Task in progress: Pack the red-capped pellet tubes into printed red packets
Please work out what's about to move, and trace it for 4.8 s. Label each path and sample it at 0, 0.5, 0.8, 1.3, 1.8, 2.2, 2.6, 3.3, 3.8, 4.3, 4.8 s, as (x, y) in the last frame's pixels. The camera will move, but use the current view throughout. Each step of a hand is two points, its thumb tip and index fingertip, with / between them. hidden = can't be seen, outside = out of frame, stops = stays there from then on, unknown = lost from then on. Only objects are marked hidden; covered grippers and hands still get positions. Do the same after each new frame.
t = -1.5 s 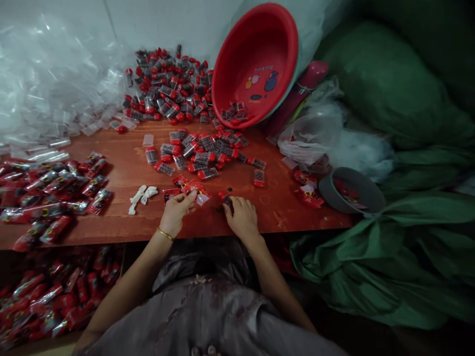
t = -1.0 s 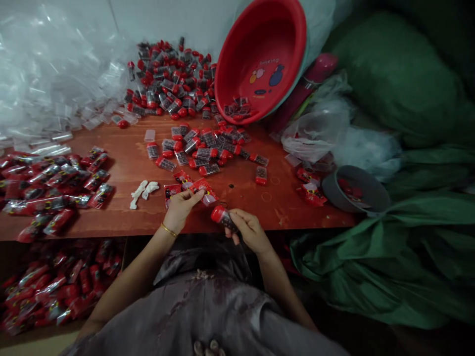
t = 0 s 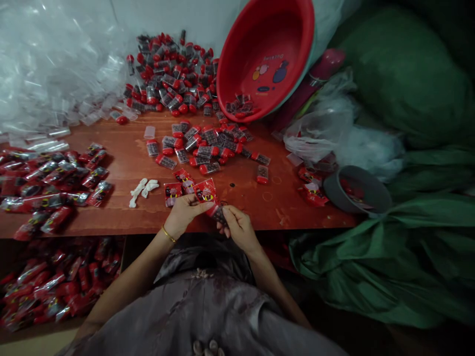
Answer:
printed red packet: (207, 194) (200, 196) (206, 190) (203, 189) (187, 192) hidden hidden hidden hidden hidden hidden
red-capped pellet tube: (217, 213) (213, 211) (215, 206) (215, 202) hidden hidden hidden hidden hidden hidden hidden
printed red packet: (173, 193) (173, 193) (173, 193) (173, 193) (173, 193) (173, 193) (166, 192) (184, 169) (196, 179) (195, 184) (199, 190)
red-capped pellet tube: (262, 174) (262, 174) (262, 174) (262, 174) (262, 174) (262, 174) (262, 174) (262, 174) (262, 174) (231, 190) (236, 207)
left hand: (217, 205)/(212, 200) (220, 202)/(218, 206) (216, 197)/(218, 206) (217, 197)/(219, 201) (202, 197)/(204, 200) (68, 162)/(89, 166) (171, 181)/(168, 174) (187, 169)/(187, 176) (200, 184)/(200, 184) (197, 182)/(193, 185) (201, 184)/(198, 190)
right hand: (223, 208)/(218, 217) (219, 205)/(212, 210) (221, 204)/(215, 211) (216, 209)/(216, 205) (203, 197)/(213, 191) (240, 178)/(246, 170) (186, 181)/(195, 176) (190, 179)/(194, 167) (206, 185)/(204, 195) (232, 191)/(221, 180) (237, 211)/(231, 211)

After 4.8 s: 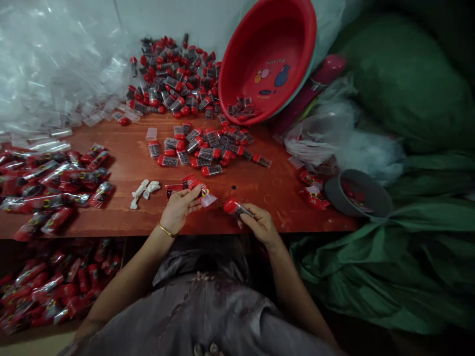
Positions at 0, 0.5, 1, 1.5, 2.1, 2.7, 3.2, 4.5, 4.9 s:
printed red packet: (202, 193) (210, 202) (208, 190) (210, 185) (208, 184) (202, 193) (204, 185) hidden hidden
red-capped pellet tube: (237, 210) (223, 216) (223, 208) (224, 204) (221, 202) (218, 207) (217, 202) hidden hidden
bunch of red-capped pellet tubes: (214, 149) (214, 149) (214, 149) (214, 149) (214, 149) (214, 149) (214, 149) (217, 159) (239, 169)
left hand: (203, 186)/(200, 192) (212, 194)/(210, 196) (216, 201)/(213, 199) (214, 194)/(216, 199) (214, 193)/(216, 198) (222, 195)/(222, 196) (217, 190)/(219, 196) (141, 187)/(142, 180) (194, 210)/(193, 196)
right hand: (238, 213)/(232, 213) (225, 218)/(223, 221) (221, 209)/(219, 215) (221, 209)/(218, 209) (219, 206)/(215, 210) (215, 210)/(211, 206) (217, 211)/(213, 207) (201, 158)/(204, 145) (222, 176)/(224, 162)

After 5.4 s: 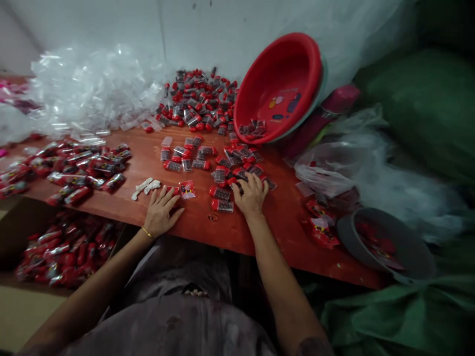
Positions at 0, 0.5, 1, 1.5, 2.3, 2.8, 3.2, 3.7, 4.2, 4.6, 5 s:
printed red packet: (171, 191) (171, 191) (180, 188) (180, 188) (174, 186) (179, 185) (194, 177) (186, 177) (189, 195) (198, 200) (192, 200)
left hand: (181, 209)/(180, 196) (176, 202)/(174, 193) (187, 190)/(185, 189) (188, 187)/(185, 189) (179, 189)/(177, 181) (177, 185)/(179, 188) (182, 181)/(180, 185) (185, 179)/(187, 185) (194, 196)/(193, 201) (199, 198)/(199, 205) (194, 196)/(190, 204)
right hand: (234, 184)/(237, 182) (237, 183)/(238, 182) (237, 182)/(238, 181) (238, 182)/(238, 182) (200, 191)/(205, 183) (182, 187)/(187, 202) (193, 178)/(192, 191) (188, 182)/(185, 194) (193, 200)/(192, 210) (201, 206)/(198, 215) (213, 205)/(211, 207)

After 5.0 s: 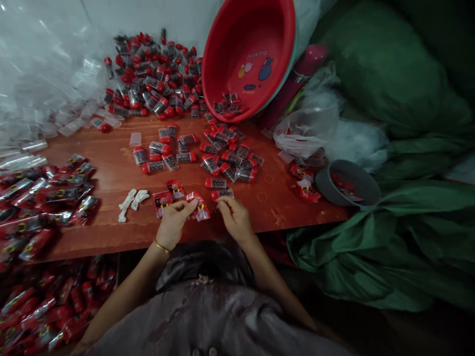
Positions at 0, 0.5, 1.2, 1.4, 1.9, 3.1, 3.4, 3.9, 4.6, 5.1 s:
printed red packet: (198, 206) (196, 202) (200, 204) (198, 202) (198, 192) (144, 187) (75, 172) hidden hidden hidden
red-capped pellet tube: (223, 195) (224, 204) (219, 217) (218, 215) (214, 207) (157, 191) hidden hidden hidden hidden
printed red packet: (176, 189) (176, 189) (176, 189) (176, 189) (176, 189) (176, 189) (176, 189) (176, 189) (183, 186) (191, 201)
left hand: (200, 202)/(195, 209) (194, 195)/(191, 203) (199, 197)/(198, 205) (208, 203)/(204, 205) (209, 206)/(211, 206) (145, 183)/(150, 188) (84, 179)/(91, 179) (135, 197)/(138, 192) (180, 181)/(178, 187) (194, 202)/(194, 204)
right hand: (218, 202)/(215, 203) (219, 209)/(224, 205) (213, 218)/(214, 221) (211, 216)/(212, 218) (211, 210)/(211, 211) (201, 201)/(204, 201) (210, 197)/(212, 195) (210, 198)/(210, 198) (204, 197)/(201, 189) (195, 203)/(198, 214)

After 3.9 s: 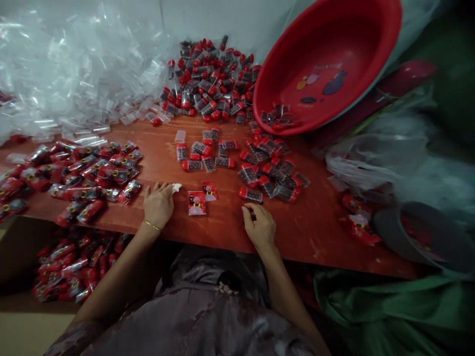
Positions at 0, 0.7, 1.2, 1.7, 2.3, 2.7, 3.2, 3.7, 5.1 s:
printed red packet: (209, 191) (220, 190) (227, 206) (225, 199) (233, 204) (233, 210) (231, 211) (231, 216) (224, 199)
red-capped pellet tube: (251, 195) (251, 195) (251, 195) (248, 191) (248, 228) (245, 235) (245, 238) (243, 235) (240, 216)
left hand: (173, 189)/(174, 184) (222, 184)/(217, 189) (236, 210)/(232, 211) (228, 196)/(221, 201) (237, 204)/(229, 209) (236, 205)/(230, 212) (235, 208)/(231, 214) (236, 211)/(234, 215) (243, 208)/(237, 211)
right hand: (245, 208)/(243, 207) (242, 206)/(239, 196) (232, 210)/(231, 221) (247, 196)/(252, 190) (245, 234)/(242, 229) (242, 243)/(239, 241) (240, 244)/(240, 241) (240, 241)/(240, 241) (241, 223)/(239, 219)

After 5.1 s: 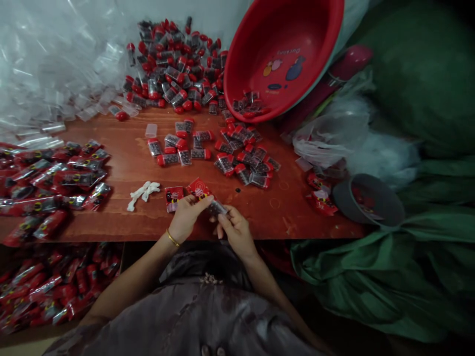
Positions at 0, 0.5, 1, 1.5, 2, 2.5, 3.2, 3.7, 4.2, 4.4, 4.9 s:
printed red packet: (200, 192) (181, 187) hidden hidden hidden hidden hidden hidden hidden hidden hidden
printed red packet: (174, 198) (174, 198) (174, 198) (174, 198) (181, 190) (184, 184) (197, 180) (200, 202) (198, 207) (196, 203) (199, 205)
red-capped pellet tube: (224, 165) (224, 165) (219, 182) (218, 199) (219, 199) (223, 198) (223, 196) (224, 195) (224, 195) (224, 195) (222, 220)
left hand: (217, 198)/(213, 202) (190, 192)/(188, 194) (146, 184)/(139, 181) (166, 194)/(161, 182) (186, 188)/(186, 185) (188, 190)/(187, 181) (199, 187)/(198, 176) (204, 203)/(201, 205) (201, 202)/(197, 203) (198, 195)/(194, 200) (205, 197)/(202, 200)
right hand: (218, 214)/(217, 209) (209, 194)/(214, 191) (220, 188)/(221, 176) (219, 203)/(221, 194) (219, 203)/(221, 194) (222, 202)/(223, 193) (206, 186)/(199, 192) (208, 202)/(204, 213) (214, 201)/(209, 202) (221, 197)/(226, 194) (216, 226)/(217, 222)

